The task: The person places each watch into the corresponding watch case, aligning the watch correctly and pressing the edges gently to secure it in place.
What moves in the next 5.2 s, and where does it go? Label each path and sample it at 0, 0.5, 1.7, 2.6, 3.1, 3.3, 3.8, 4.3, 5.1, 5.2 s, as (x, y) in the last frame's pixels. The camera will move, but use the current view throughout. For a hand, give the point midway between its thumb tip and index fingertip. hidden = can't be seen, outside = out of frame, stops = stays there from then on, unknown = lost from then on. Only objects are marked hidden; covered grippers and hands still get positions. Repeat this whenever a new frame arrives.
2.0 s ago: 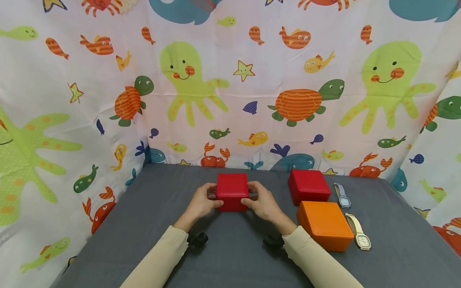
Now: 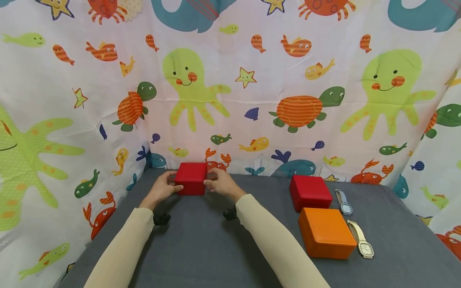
orange watch case: (327, 233) (327, 233) (327, 233) (328, 234) (322, 233) (313, 229) (284, 220) (261, 214) (245, 211) (245, 211)
left hand: (183, 178) (203, 184) (296, 224) (316, 230) (309, 229) (299, 225) (272, 217) (250, 211) (234, 207) (235, 207)
right hand: (208, 177) (234, 187) (314, 217) (335, 228) (327, 226) (318, 223) (290, 215) (266, 210) (251, 207) (252, 207)

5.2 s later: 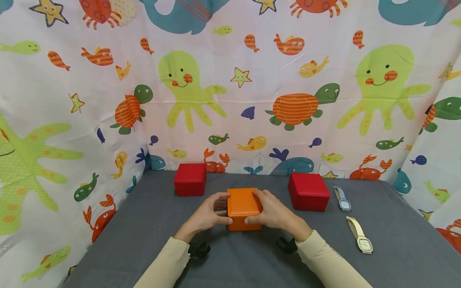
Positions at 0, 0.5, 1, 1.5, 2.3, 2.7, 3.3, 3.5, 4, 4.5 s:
orange watch case: (243, 209) (244, 209) (244, 207) (244, 207) (244, 207) (244, 207) (245, 206) (245, 204) (244, 201) (244, 199)
right hand: (251, 205) (254, 206) (254, 201) (254, 203) (254, 214) (255, 213) (254, 194) (254, 187) (253, 175) (253, 171)

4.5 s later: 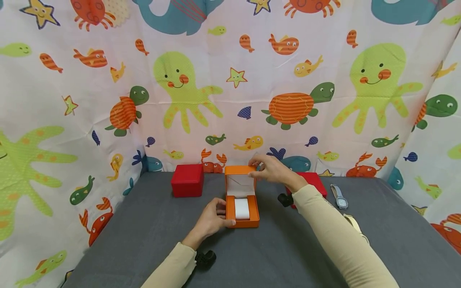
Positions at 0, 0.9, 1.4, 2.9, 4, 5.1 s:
cream wristwatch: (356, 226) hidden hidden (355, 235) (352, 235) (274, 217)
left hand: (233, 211) (232, 207) (241, 204) (244, 208) (244, 206) (247, 204)
right hand: (250, 171) (267, 176) (290, 195) (348, 225) (347, 229) (280, 206)

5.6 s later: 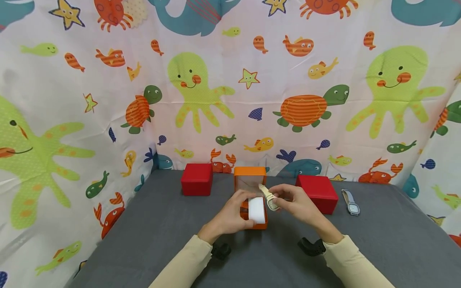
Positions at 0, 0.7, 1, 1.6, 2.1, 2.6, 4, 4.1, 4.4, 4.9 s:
cream wristwatch: (272, 201) (262, 208) (259, 201) (259, 196) (260, 192) (261, 202) stops
white watch cushion: (256, 210) (253, 208) (250, 202) (249, 199) (249, 195) (252, 198) (255, 205) (255, 205) (255, 205) (257, 209)
left hand: (258, 207) (256, 205) (254, 199) (252, 196) (251, 193) (252, 196) (257, 202) (257, 202) (258, 202) (259, 207)
right hand: (272, 196) (263, 201) (259, 202) (261, 199) (262, 195) (264, 199) (260, 206) (260, 207) (259, 208) (261, 202)

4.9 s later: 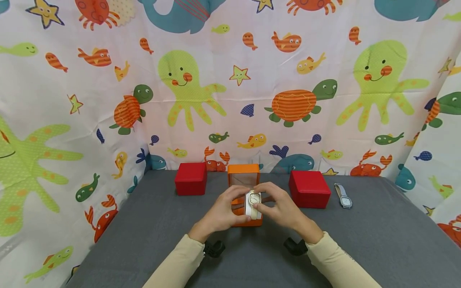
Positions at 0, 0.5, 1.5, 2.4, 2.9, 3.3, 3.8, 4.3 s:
cream wristwatch: (254, 201) (253, 204) (245, 188) (244, 195) (244, 197) stops
white watch cushion: (251, 206) (251, 207) (245, 195) (244, 201) stops
left hand: (253, 203) (253, 203) (247, 195) (246, 201) (245, 202) (242, 200) (237, 203) (236, 205)
right hand: (255, 198) (254, 202) (251, 196) (250, 201) (249, 202) (255, 192) (252, 168) (248, 169)

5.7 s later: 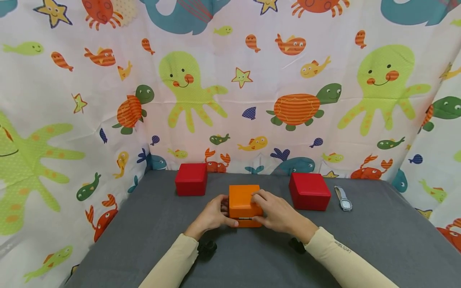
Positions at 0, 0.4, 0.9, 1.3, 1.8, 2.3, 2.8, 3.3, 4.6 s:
orange watch case: (245, 206) (245, 206) (246, 206) (246, 206) (241, 194) (237, 183) stops
left hand: (236, 209) (237, 209) (236, 207) (235, 205) (231, 192) (229, 181) (230, 177) (229, 181) (283, 197)
right hand: (253, 211) (253, 213) (258, 207) (259, 206) (253, 193) (249, 182) (249, 178) (253, 184) (315, 186)

